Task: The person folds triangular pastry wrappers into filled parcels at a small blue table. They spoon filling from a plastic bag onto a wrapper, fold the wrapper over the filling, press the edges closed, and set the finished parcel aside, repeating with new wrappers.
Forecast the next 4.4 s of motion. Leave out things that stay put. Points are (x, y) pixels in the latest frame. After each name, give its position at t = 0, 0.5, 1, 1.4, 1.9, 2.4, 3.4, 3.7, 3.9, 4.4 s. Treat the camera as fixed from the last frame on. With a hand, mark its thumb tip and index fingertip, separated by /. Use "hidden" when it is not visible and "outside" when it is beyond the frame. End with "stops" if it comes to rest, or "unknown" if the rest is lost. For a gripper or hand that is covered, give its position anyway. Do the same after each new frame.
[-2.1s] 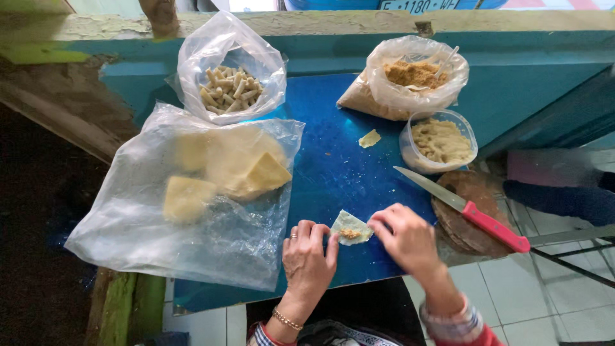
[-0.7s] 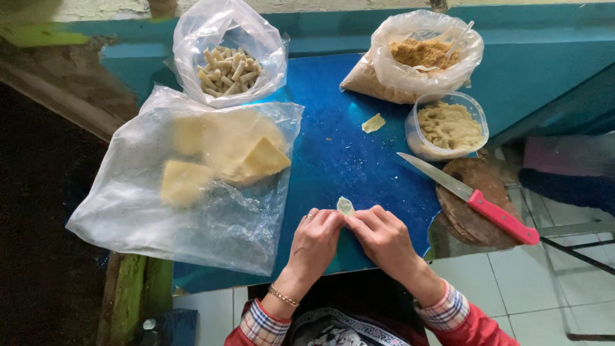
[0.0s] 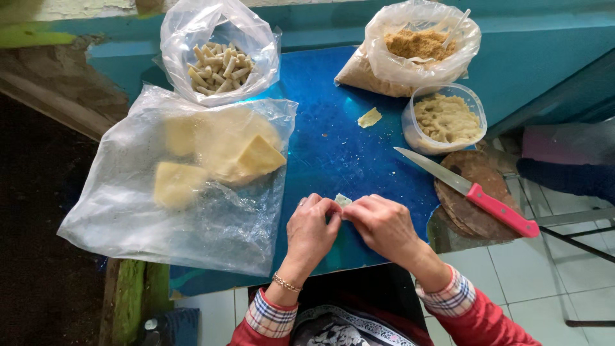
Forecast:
small pastry wrapper with filling: (342, 204) (343, 207) (350, 207) (345, 209) (327, 196) (182, 58) hidden hidden hidden hidden
large clear plastic bag of wrappers: (187, 183) (187, 183) (187, 183) (187, 183) (187, 183) (187, 183) (206, 180) (211, 173) (213, 158) (207, 180)
left hand: (338, 213)/(336, 213) (342, 218)/(340, 219) (348, 220)/(345, 217) (341, 219)/(337, 213) (308, 203)/(311, 194) (255, 211)/(258, 206) outside outside (95, 305)/(97, 281) outside
right hand: (350, 218)/(347, 213) (351, 214)/(355, 204) (358, 214)/(358, 210) (355, 215)/(356, 210) (330, 217)/(331, 189) (181, 58)/(178, 37) outside outside (252, 344)/(252, 342) outside/(286, 329)

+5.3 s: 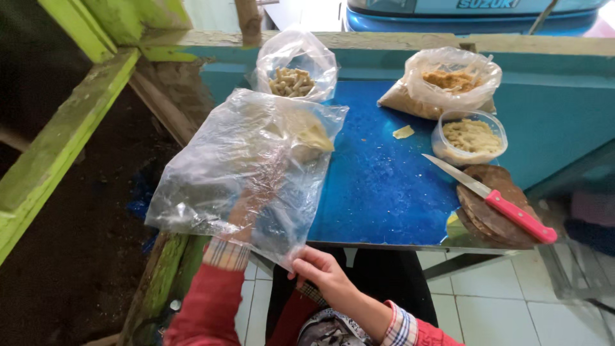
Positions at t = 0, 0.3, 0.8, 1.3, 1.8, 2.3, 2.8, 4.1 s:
stack of triangular pastry wrappers: (314, 136) (313, 139) (314, 139) (339, 139) (351, 137) (349, 137) (347, 138) (427, 195)
stack of triangular pastry wrappers: (246, 151) (246, 151) (246, 151) (246, 151) hidden hidden hidden (378, 209)
left hand: (269, 167)/(277, 153) (292, 126)/(297, 111) (292, 136)/(294, 119) (291, 148)/(289, 130) (239, 153)/(226, 145) (252, 131)/(245, 114) (256, 137)/(245, 114) (383, 207)/(368, 181)
right hand: (295, 265)/(288, 264) (305, 260)/(296, 258) (309, 156)/(315, 134) (338, 133)/(335, 127) (349, 138)/(343, 132) (342, 136)/(338, 130) (344, 137)/(340, 132) (433, 202)/(436, 191)

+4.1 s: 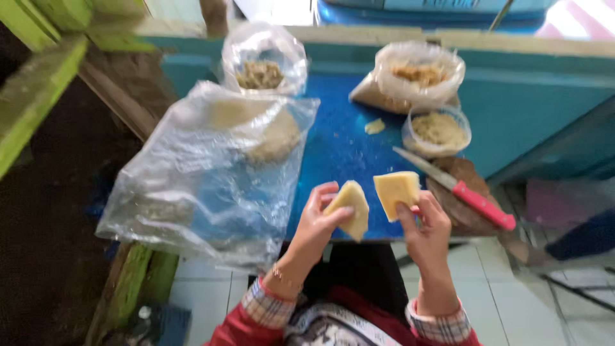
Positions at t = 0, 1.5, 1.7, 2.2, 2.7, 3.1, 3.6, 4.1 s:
stack of triangular pastry wrappers: (396, 193) (374, 241) (366, 247) (367, 253) (369, 252) (367, 249) (368, 246) (374, 154)
stack of triangular pastry wrappers: (350, 209) (356, 247) (350, 252) (350, 259) (343, 260) (340, 259) (336, 259) (332, 277)
left hand: (352, 211)/(338, 184) (353, 262)/(352, 225) (365, 289)/(356, 236) (358, 288)/(356, 238) (357, 284)/(353, 237) (354, 279)/(352, 237) (341, 280)/(348, 238) (317, 286)/(332, 255)
right hand: (399, 204)/(401, 193) (369, 271)/(375, 233) (368, 278)/(377, 246) (370, 280)/(379, 253) (373, 277)/(380, 253) (373, 271)/(379, 249) (371, 271)/(377, 242) (375, 163)/(378, 147)

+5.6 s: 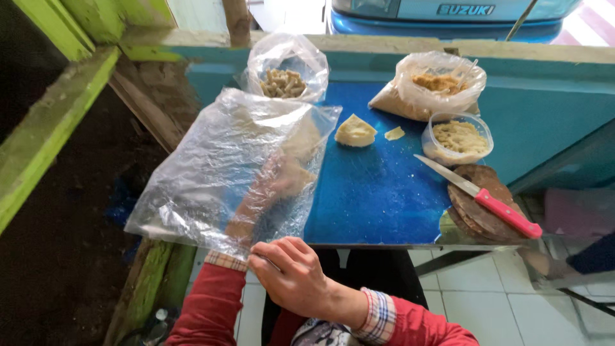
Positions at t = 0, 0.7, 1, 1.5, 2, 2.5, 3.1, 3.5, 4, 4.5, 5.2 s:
large clear plastic bag of wrappers: (237, 173) (248, 186) (250, 187) (254, 170) (253, 144) (243, 154) stops
stack of triangular pastry wrappers: (356, 133) (356, 133) (356, 133) (356, 133) (356, 133) (356, 133) (338, 136) (342, 129) (347, 127) (349, 132) (354, 131)
stack of triangular pastry wrappers: (295, 180) (277, 166) stops
left hand: (287, 175)/(293, 156) (147, 256)/(144, 254) (172, 201)/(167, 190) (178, 195)/(181, 190) (173, 131)/(176, 121) (154, 138)/(144, 121) (326, 123)/(320, 116) (331, 104)/(335, 101) (337, 101)/(339, 100) (332, 111)/(336, 110) (338, 114)/(339, 112)
right hand: (257, 266)/(252, 259) (286, 269)/(286, 259) (307, 223)/(321, 221) (311, 215)/(313, 198) (303, 185)/(291, 178) (341, 147)/(331, 138) (336, 125)/(348, 94) (340, 113)/(341, 110) (348, 113)/(351, 112) (413, 210)/(418, 210) (429, 232)/(412, 225)

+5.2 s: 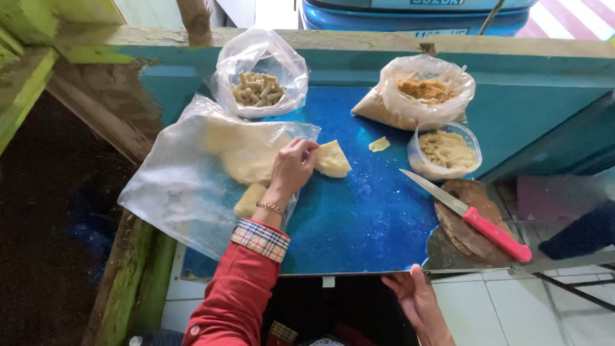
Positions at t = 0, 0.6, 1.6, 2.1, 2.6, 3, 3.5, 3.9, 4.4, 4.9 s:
stack of triangular pastry wrappers: (332, 161) (317, 161) (317, 161) (306, 157) (301, 164) (299, 164) (308, 172) stops
left hand: (314, 149)/(315, 146) (162, 234)/(168, 232) (110, 270)/(112, 261) (286, 146)/(287, 138) (283, 147)/(281, 143) (286, 169)/(286, 153) (299, 166)/(285, 151) (300, 168)/(290, 147) (297, 168)/(291, 144) (294, 176)/(290, 150)
right hand: (417, 267)/(399, 257) (400, 266)/(383, 257) (398, 258)/(396, 256) (300, 175)/(299, 146) (298, 171)/(298, 154) (298, 173)/(303, 164) (304, 165)/(305, 162) (301, 163)/(303, 160) (302, 164)/(305, 162) (360, 134)/(352, 134)

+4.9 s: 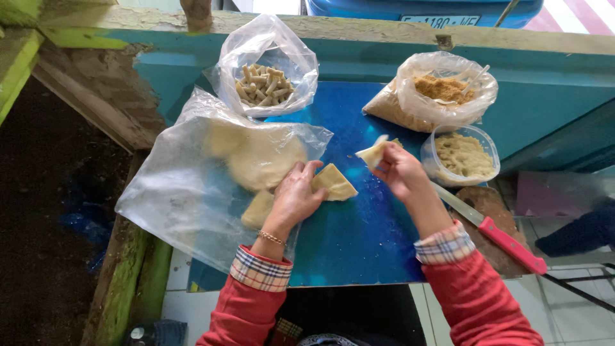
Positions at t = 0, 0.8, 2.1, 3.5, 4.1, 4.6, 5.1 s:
single thin triangular wrapper: (373, 154) (376, 240) (371, 247) stops
small plastic spoon: (477, 79) (477, 79) (477, 79) hidden (457, 95) (451, 108) (388, 240)
left hand: (324, 191)/(320, 164) (376, 270)/(380, 258) (360, 272)/(366, 259) (355, 256)/(358, 244) (360, 263)/(359, 254) (358, 269)/(359, 261) (368, 260)/(377, 245)
right hand: (388, 145)/(380, 144) (384, 267)/(380, 257) (398, 246)/(372, 230) (434, 79)/(427, 80) (479, 85)/(471, 87) (483, 112)/(474, 110) (421, 246)/(412, 240)

